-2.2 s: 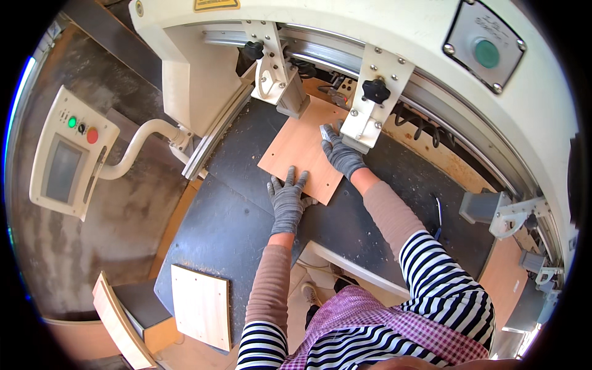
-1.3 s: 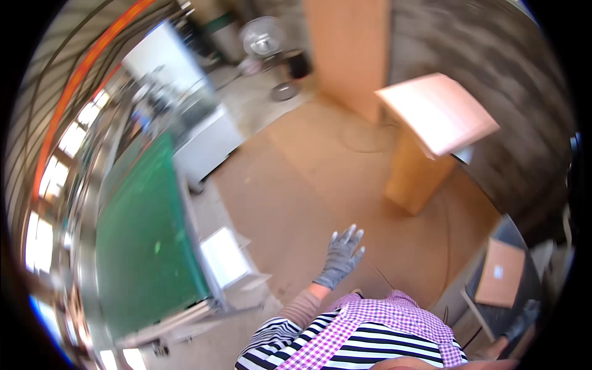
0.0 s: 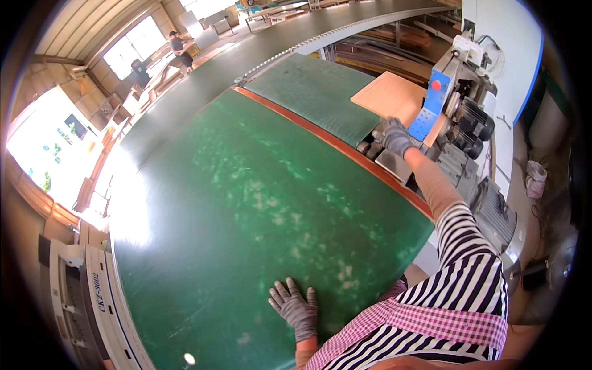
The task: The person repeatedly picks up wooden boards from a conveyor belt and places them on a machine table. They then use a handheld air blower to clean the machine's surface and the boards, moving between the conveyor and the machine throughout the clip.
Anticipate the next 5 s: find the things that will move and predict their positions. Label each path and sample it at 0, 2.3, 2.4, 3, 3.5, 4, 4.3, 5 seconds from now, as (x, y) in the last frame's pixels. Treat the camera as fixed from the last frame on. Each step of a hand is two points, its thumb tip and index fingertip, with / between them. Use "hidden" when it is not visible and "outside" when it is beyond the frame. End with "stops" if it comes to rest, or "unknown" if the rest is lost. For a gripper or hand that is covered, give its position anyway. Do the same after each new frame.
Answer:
right hand: (375, 137)/(382, 121) outside outside outside outside outside outside outside

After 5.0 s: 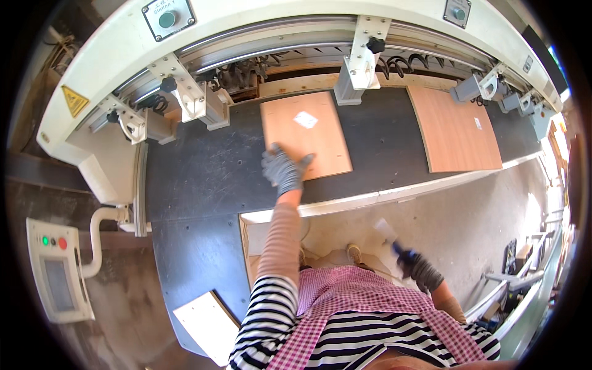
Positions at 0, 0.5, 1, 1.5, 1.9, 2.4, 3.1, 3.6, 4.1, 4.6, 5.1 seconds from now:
small wooden board with label: (306, 136) (387, 127) stops
small drilled wooden board with label: (210, 327) (210, 327) (224, 290) (213, 174) (214, 154) (210, 150) (399, 142) stops
blue and black air blow gun: (403, 253) (373, 276) (219, 285) (206, 169) (209, 150) (224, 141) (314, 191) (532, 201) (543, 298) (503, 347) (487, 357)
left hand: (314, 159)/(274, 146) (255, 239)/(238, 232) (236, 310)/(209, 317) (228, 222)/(207, 202) (223, 192)/(204, 177) (223, 203)/(203, 189) (348, 267)/(350, 237) (504, 226)/(504, 222) (529, 299)/(529, 305) (490, 353)/(491, 351) (475, 366)/(474, 361)
right hand: (399, 265)/(399, 259) (381, 282)/(379, 274) (237, 295)/(234, 287) (208, 181)/(210, 166) (211, 160)/(212, 145) (231, 158)/(230, 137) (301, 212)/(301, 202) (507, 276)/(505, 275) (493, 346)/(492, 346) outside outside

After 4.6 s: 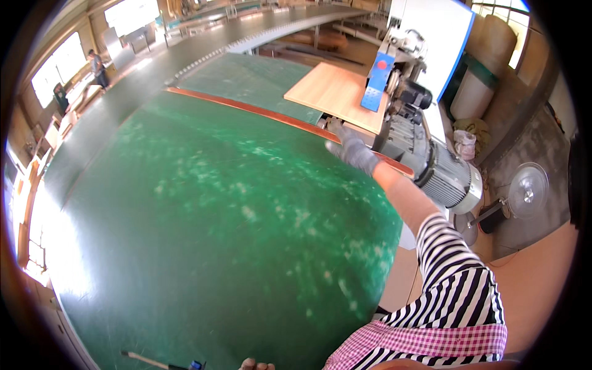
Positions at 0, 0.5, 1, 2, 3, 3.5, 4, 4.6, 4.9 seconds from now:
large wooden board: (335, 95) (313, 129) (303, 178) outside hidden hidden hidden hidden hidden
blue and black air blow gun: (192, 365) (235, 281) (286, 249) hidden hidden hidden hidden hidden hidden
left hand: outside (288, 281)/(278, 279) (319, 241)/(285, 250) outside unknown
right hand: (326, 146)/(329, 130) (318, 92)/(330, 83) (297, 123)/(307, 111) (322, 327)/(310, 327) unknown

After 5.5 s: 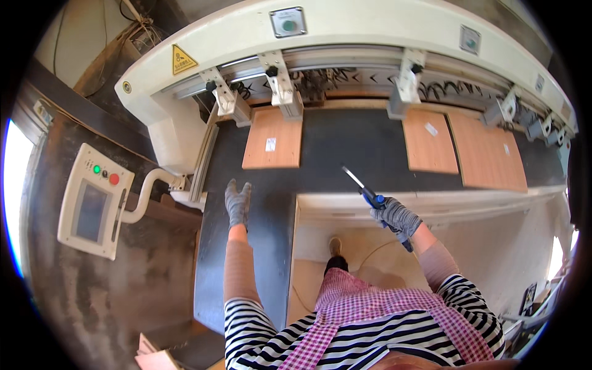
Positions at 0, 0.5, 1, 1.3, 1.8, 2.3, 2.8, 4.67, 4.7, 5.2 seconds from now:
small drilled wooden board with label: (273, 139) (260, 151) (267, 141) (271, 133) (271, 129) (261, 184) stops
blue and black air blow gun: (374, 199) (298, 161) (324, 164) (332, 146) (351, 86) (393, 168) (371, 235) (400, 351) (402, 350) (416, 311)
left hand: (249, 187)/(233, 182) (279, 192)/(258, 183) (287, 179)/(275, 166) (293, 167)/(280, 155) (292, 165)/(275, 151) (357, 252)/(347, 229) (347, 325)/(345, 321) outside outside outside/(279, 369)
right hand: (365, 217)/(366, 215) (299, 170)/(307, 153) (321, 171)/(320, 172) (328, 160)/(326, 148) (347, 97)/(352, 78) (392, 158)/(381, 152) (371, 228)/(361, 230) (396, 355)/(389, 349) (393, 356)/(387, 350) (397, 320)/(400, 319)

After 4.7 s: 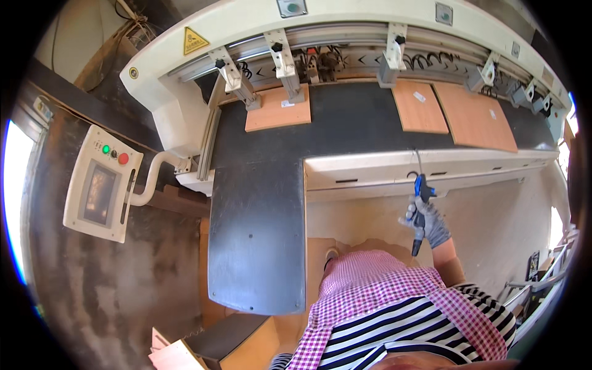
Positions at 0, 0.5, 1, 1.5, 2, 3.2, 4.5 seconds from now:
small drilled wooden board with label: (278, 108) (278, 108) (278, 108) (278, 108) (278, 108) (278, 108) (269, 121)
blue and black air blow gun: (422, 192) (417, 165) (410, 162) (416, 168) (410, 181) (357, 181) (275, 129)
left hand: (312, 321)/(309, 322) (317, 306)/(317, 305) (305, 296)/(305, 294) (303, 275)/(305, 273) (327, 225)/(326, 221) (227, 188)/(220, 185) (278, 155)/(260, 155)
right hand: (417, 199)/(411, 201) (407, 176)/(408, 177) (402, 172)/(405, 174) (413, 178)/(414, 182) (410, 192)/(412, 192) (360, 177)/(356, 173) (274, 139)/(280, 119)

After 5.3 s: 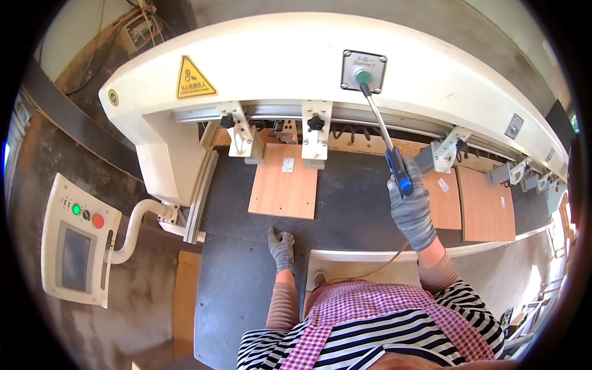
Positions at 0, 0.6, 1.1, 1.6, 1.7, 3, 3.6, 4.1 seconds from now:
small drilled wooden board with label: (285, 181) (285, 181) (285, 181) (285, 181) (285, 181) (285, 181) (283, 182) (278, 204)
blue and black air blow gun: (399, 171) (375, 244) (448, 259) (449, 303) (457, 297) (409, 261) (323, 211) (317, 207)
left hand: (288, 233)/(272, 228) (240, 316)/(227, 315) (255, 346)/(237, 351) (253, 347)/(239, 351) (254, 346)/(239, 352) (249, 321)/(233, 321) (263, 196)/(244, 190) (288, 252)/(277, 219)
right hand: (393, 181)/(403, 157) (376, 254)/(374, 243) (441, 269)/(445, 261) (448, 312)/(442, 311) (457, 302)/(451, 295) (400, 270)/(401, 268) (322, 224)/(328, 219) (319, 222)/(320, 212)

